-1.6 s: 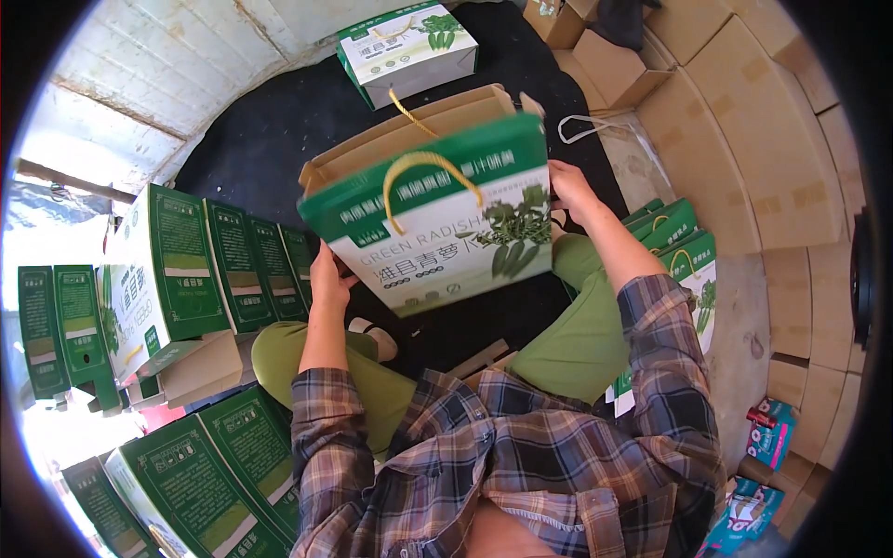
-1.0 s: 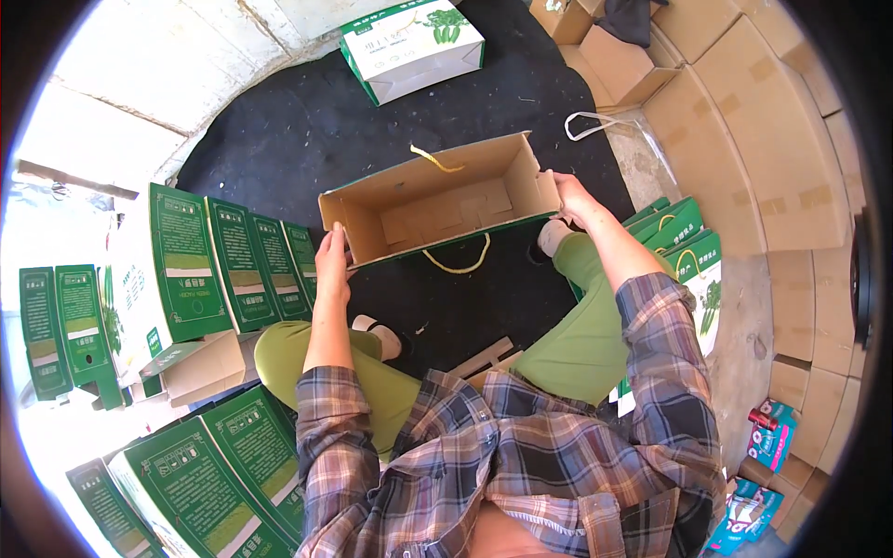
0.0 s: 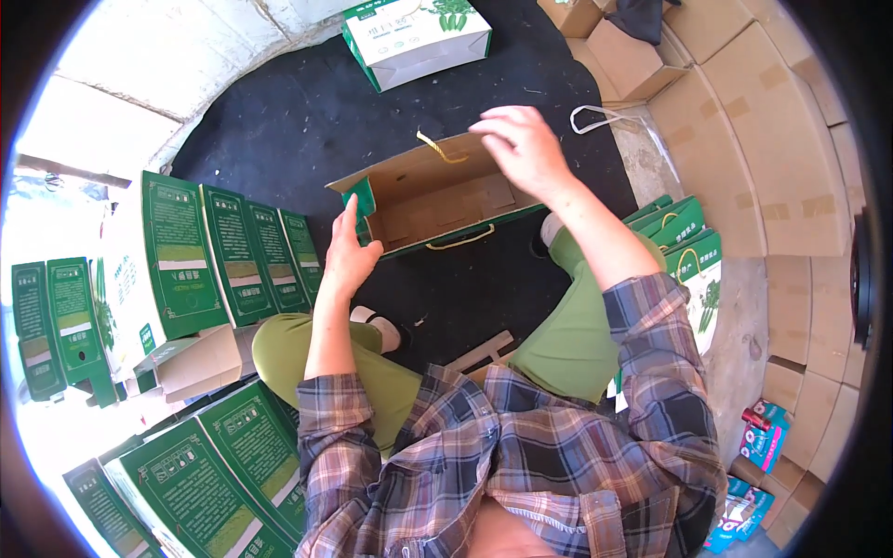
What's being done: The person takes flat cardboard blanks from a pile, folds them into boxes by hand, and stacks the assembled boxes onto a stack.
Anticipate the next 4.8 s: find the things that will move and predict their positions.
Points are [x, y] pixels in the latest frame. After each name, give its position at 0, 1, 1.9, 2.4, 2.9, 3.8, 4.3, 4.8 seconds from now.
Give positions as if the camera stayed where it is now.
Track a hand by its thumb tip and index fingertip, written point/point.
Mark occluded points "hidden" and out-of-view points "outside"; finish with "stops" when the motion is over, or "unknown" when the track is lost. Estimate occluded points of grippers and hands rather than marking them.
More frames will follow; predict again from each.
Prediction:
green and white cardboard radish box: [438, 195] [453, 187] [438, 190] [437, 188] [438, 192] [455, 194] [451, 205] [355, 85]
left hand: [373, 243]/[352, 197] [386, 233]/[360, 195] [370, 220]/[361, 197] [395, 250]/[383, 202] [395, 248]/[385, 202] [432, 243]/[422, 196] [442, 239]/[416, 204] [309, 178]/[300, 162]
right hand: [491, 138]/[481, 127] [554, 150]/[543, 140] [523, 195]/[513, 165] [527, 206]/[509, 164] [530, 196]/[512, 170] [534, 213]/[516, 164] [542, 172]/[534, 137] [584, 120]/[578, 105]

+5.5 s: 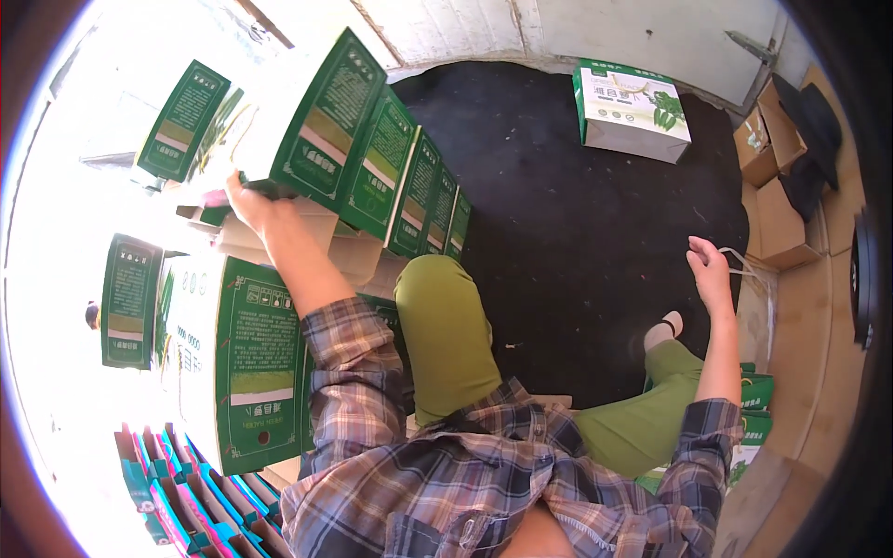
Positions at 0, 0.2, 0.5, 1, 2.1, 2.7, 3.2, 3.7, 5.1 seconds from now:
green and white cardboard radish box: [296, 119] [303, 120] [285, 121] [317, 108] stops
green and white cardboard radish box: [749, 439] [749, 439] [749, 439] [749, 439] [690, 457] [705, 479] [760, 457] [807, 267] [638, 214]
left hand: [234, 169]/[245, 155] [233, 168]/[244, 153] [219, 180]/[220, 179] [502, 196]/[508, 175] [505, 283]/[518, 259] [514, 288]/[527, 265] [525, 285]/[539, 260] [500, 188]/[504, 175] [488, 171]/[489, 165]
right hand: [691, 253]/[692, 238] [684, 256]/[686, 241] [672, 256]/[673, 239] [678, 237]/[683, 220] [631, 476]/[625, 473] [667, 520]/[666, 512] [744, 499]/[747, 487] [767, 313]/[769, 294] [727, 230]/[769, 244]

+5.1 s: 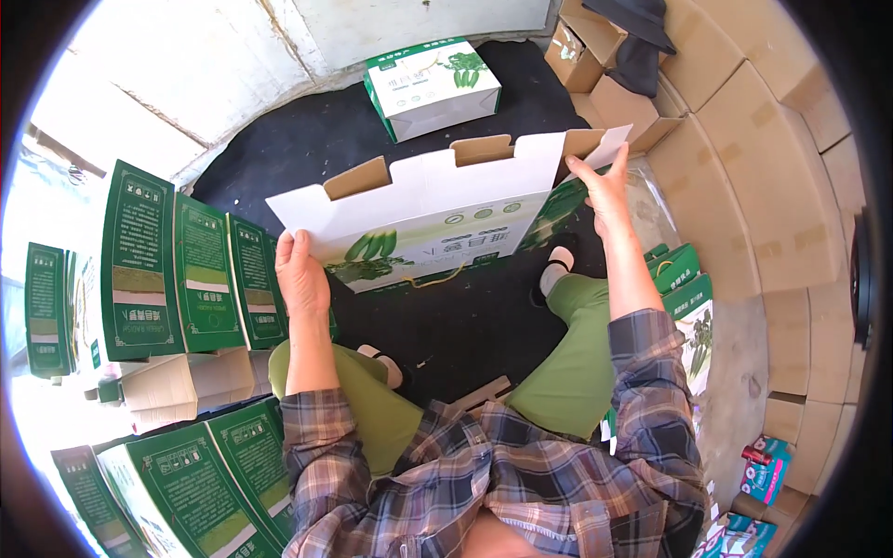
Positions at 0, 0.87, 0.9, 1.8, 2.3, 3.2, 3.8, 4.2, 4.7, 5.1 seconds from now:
green and white cardboard radish box: [446, 216] [451, 226] [452, 226] [450, 228] [448, 235] [454, 245] [458, 262] [463, 274] [471, 277] [451, 239]
left hand: [302, 232]/[301, 224] [341, 239]/[328, 225] [344, 240]/[327, 224] [382, 248]/[389, 198] [378, 243]/[377, 199] [378, 248]/[368, 231] [404, 266]/[384, 228] [377, 239]/[361, 233] [377, 264]/[369, 253] [350, 248]/[365, 252]
right hand: [572, 159]/[628, 146] [563, 166]/[560, 150] [558, 170]/[555, 153] [522, 211]/[521, 172] [537, 221]/[518, 185] [536, 213]/[521, 193] [511, 239]/[515, 207] [541, 193]/[537, 199] [558, 214]/[548, 233] [554, 210]/[547, 211]

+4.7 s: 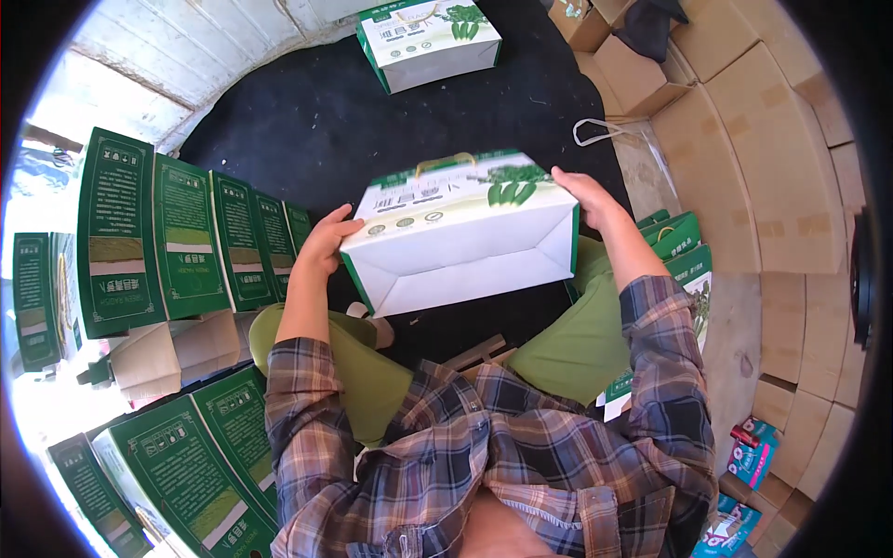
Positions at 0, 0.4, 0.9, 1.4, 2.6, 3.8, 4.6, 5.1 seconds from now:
green and white cardboard radish box: [460, 230] [437, 190] [436, 205] [439, 201] [441, 204] [462, 201] [451, 206] [342, 57]
left hand: [361, 218]/[353, 208] [332, 203]/[348, 206] [346, 226]/[343, 218] [377, 245]/[366, 209] [398, 252]/[393, 209] [414, 254]/[406, 203] [431, 245]/[406, 218] [249, 180]/[229, 142]
right hand: [552, 165]/[542, 186] [548, 161]/[541, 163] [536, 202]/[533, 185] [521, 175]/[518, 175] [519, 228]/[506, 184] [524, 229]/[505, 183] [532, 171]/[527, 131] [548, 138]/[545, 119]

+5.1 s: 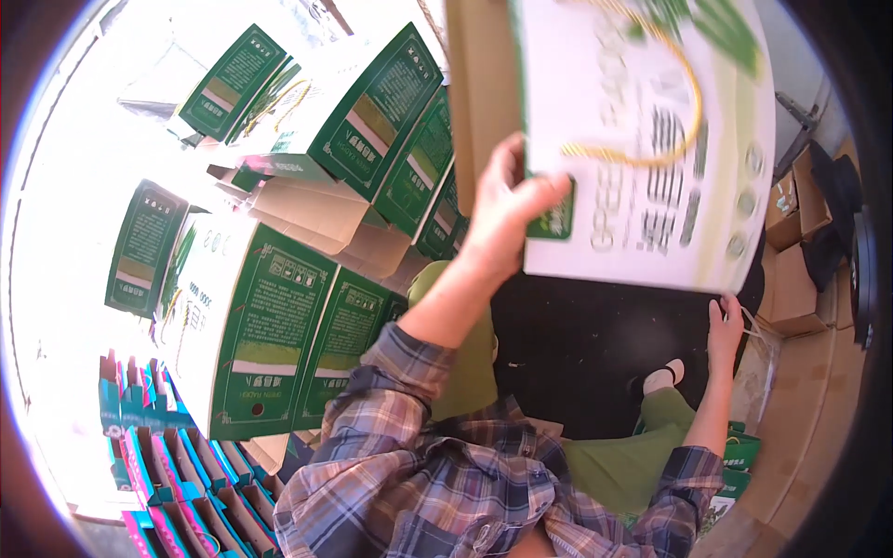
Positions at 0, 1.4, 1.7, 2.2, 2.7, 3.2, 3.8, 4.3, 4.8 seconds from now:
green and white cardboard radish box: [628, 139] [152, 318] [214, 240] stops
green and white cardboard radish box: [726, 495] [726, 495] [726, 495] [726, 495] [726, 495] [669, 514] [675, 526] [738, 496] [757, 321]
left hand: [568, 182]/[546, 141] [99, 364]/[108, 345] [80, 385]/[81, 377] [384, 296]/[384, 273] [555, 323]/[575, 311] [533, 333]/[549, 321] [538, 339]/[556, 326] [549, 328]/[567, 312] [541, 207]/[539, 194]
right hand: [714, 305]/[721, 288] [657, 304]/[657, 286] [657, 304]/[657, 286] [670, 308]/[674, 288] [746, 422]/[751, 414] [613, 503]/[610, 498] [646, 539]/[644, 528] [727, 514]/[723, 508] [746, 374]/[743, 356]

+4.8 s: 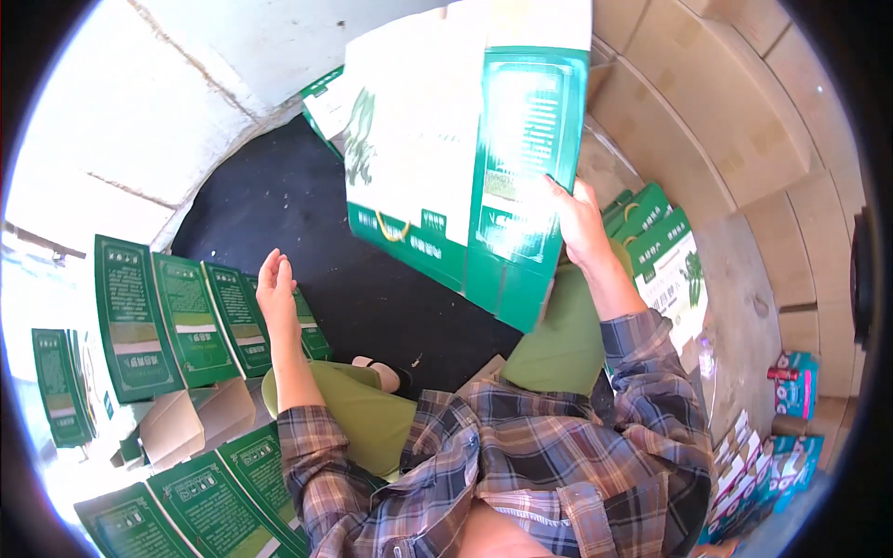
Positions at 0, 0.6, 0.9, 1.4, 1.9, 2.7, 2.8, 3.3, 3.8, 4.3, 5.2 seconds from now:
green and white cardboard radish box: [467, 153] [353, 194] [379, 197] [386, 210] [388, 209] [392, 216] [382, 217] [390, 218] [386, 222] [386, 217] [393, 225]
left hand: [284, 260]/[278, 251] [244, 269]/[241, 261] [294, 264]/[282, 249] [303, 270]/[291, 254] [305, 279]/[294, 266] [303, 269]/[295, 257] [300, 272]/[291, 261] [324, 260]/[313, 229] [337, 255]/[327, 216] [352, 255]/[329, 210] [331, 253]/[312, 238]
right hand: [546, 180]/[529, 171] [495, 136]/[504, 109] [494, 127]/[541, 104] [504, 132]/[550, 112] [507, 160]/[523, 121] [506, 169]/[500, 156] [494, 165]/[487, 157] [497, 175]/[487, 166] [482, 176]/[475, 150] [474, 185]/[451, 153] [478, 187]/[461, 154]

